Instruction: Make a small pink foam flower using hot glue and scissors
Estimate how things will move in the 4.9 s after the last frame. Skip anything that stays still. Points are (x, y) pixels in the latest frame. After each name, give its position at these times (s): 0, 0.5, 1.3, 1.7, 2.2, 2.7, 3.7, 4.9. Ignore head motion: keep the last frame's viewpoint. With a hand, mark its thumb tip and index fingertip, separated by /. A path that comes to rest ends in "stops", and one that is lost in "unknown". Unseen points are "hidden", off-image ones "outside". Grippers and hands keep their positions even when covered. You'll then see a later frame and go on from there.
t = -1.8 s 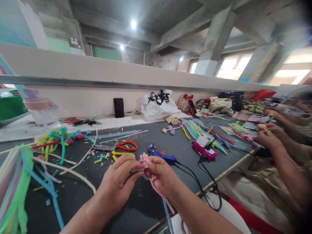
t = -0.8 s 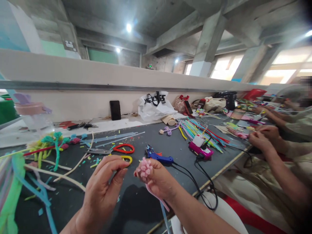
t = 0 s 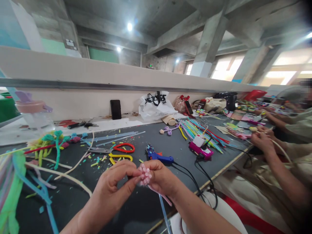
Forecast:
pink pipe-cleaner flower: (144, 175) (142, 171) (137, 160) (142, 158) (156, 151) (135, 155) (143, 162) (143, 169)
left hand: (137, 178)/(141, 178) (135, 175)/(139, 176) (138, 169)/(137, 157) (143, 170)/(140, 150) (151, 165)/(154, 163) (136, 160)/(137, 163) (141, 165)/(137, 177) (140, 171)/(141, 173)
right hand: (147, 175)/(142, 175) (144, 173)/(141, 171) (139, 163)/(142, 162) (143, 165)/(144, 163) (157, 160)/(152, 158) (139, 164)/(133, 169) (142, 168)/(141, 158) (141, 179)/(140, 161)

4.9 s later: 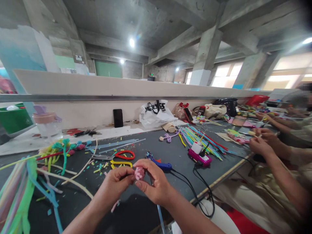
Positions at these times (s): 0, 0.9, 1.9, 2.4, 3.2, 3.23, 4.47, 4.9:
pink pipe-cleaner flower: (139, 174) (135, 168) (112, 158) (108, 156) (100, 146) (99, 146) (77, 144) (81, 148)
left hand: (137, 176)/(139, 178) (130, 171)/(133, 171) (113, 161)/(115, 161) (109, 161)/(110, 165) (99, 151)/(98, 150) (98, 152)/(97, 151) (78, 148)/(80, 152) (82, 152)/(88, 153)
right hand: (138, 183)/(136, 166) (137, 176)/(135, 164) (141, 169)/(142, 155) (140, 171)/(139, 157) (139, 170)/(138, 157) (139, 170)/(138, 157) (123, 163)/(119, 157) (120, 167)/(114, 154)

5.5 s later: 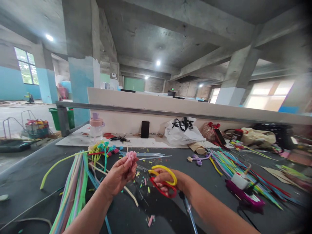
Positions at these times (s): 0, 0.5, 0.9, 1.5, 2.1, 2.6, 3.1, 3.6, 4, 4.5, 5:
pink pipe-cleaner flower: (131, 157) (141, 162) (146, 163) (149, 170) (150, 169) (151, 170) (150, 169) (150, 170) (150, 170) (151, 171) (154, 175)
red and yellow scissors: (157, 175) (173, 181) (175, 184) (171, 185) (170, 185) (169, 185) (171, 184) (170, 185) (169, 186) (171, 187) (180, 187)
left hand: (131, 159)/(137, 159) (141, 166)/(142, 165) (147, 168)/(146, 173) (150, 174)/(148, 181) (151, 175)/(151, 183) (153, 176)/(153, 185) (152, 177)/(151, 187) (149, 179)/(150, 188) (150, 179)/(150, 189) (152, 177)/(152, 184) (155, 179)/(157, 179)

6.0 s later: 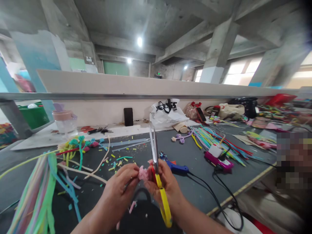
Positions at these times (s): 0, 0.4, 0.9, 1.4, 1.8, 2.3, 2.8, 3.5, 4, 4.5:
pink pipe-cleaner flower: (143, 173) (145, 176) (125, 159) (124, 158) (126, 158) (125, 158) (120, 154) (116, 153) (120, 154) (126, 158)
red and yellow scissors: (157, 172) (156, 176) (154, 174) (146, 174) (146, 174) (147, 172) (146, 171) (145, 171) (146, 174) (154, 166)
left hand: (138, 177)/(142, 178) (144, 181)/(144, 186) (128, 163)/(130, 167) (128, 165)/(129, 167) (129, 167)/(129, 169) (129, 164)/(129, 169) (122, 157)/(123, 163) (119, 155)/(119, 161) (122, 158)/(123, 163) (128, 162)/(127, 166)
right hand: (146, 183)/(150, 165) (146, 182)/(148, 168) (153, 184)/(149, 166) (152, 189)/(143, 168) (153, 189)/(144, 169) (151, 182)/(143, 167) unknown

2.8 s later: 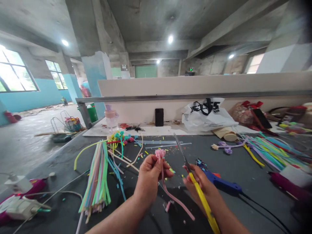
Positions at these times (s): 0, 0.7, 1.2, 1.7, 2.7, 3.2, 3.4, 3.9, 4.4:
pink pipe-cleaner flower: (160, 154) (156, 152) (160, 154) (166, 159) (163, 156) (163, 159) stops
red and yellow scissors: (186, 178) (183, 178) (183, 181) (196, 175) (186, 175) (185, 175) (186, 176) (186, 177) (190, 175)
left hand: (162, 158)/(162, 163) (159, 155)/(158, 160) (162, 158)/(162, 164) (169, 163)/(167, 167) (165, 161)/(166, 161) (169, 165)/(167, 168) (169, 165)/(167, 170) (169, 166)/(166, 171) (167, 164)/(166, 170)

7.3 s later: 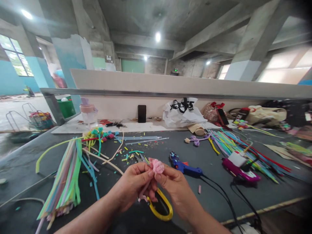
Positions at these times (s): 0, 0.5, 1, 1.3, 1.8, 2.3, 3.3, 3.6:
pink pipe-cleaner flower: (157, 167) (161, 163) (151, 184) (150, 186) (147, 186) (144, 191) (140, 207) (145, 208)
left hand: (154, 171)/(154, 180) (149, 163)/(147, 164) (152, 186)/(152, 181) (150, 192)/(151, 179) (144, 189)/(141, 190) (143, 196)/(138, 198) (135, 229)/(139, 198) (136, 232)/(147, 198)
right hand: (155, 174)/(147, 169) (164, 171)/(162, 177) (154, 189)/(149, 199) (152, 190)/(147, 202) (149, 190)/(148, 203) (144, 197)/(151, 219) (144, 218)/(142, 225) (146, 210)/(143, 231)

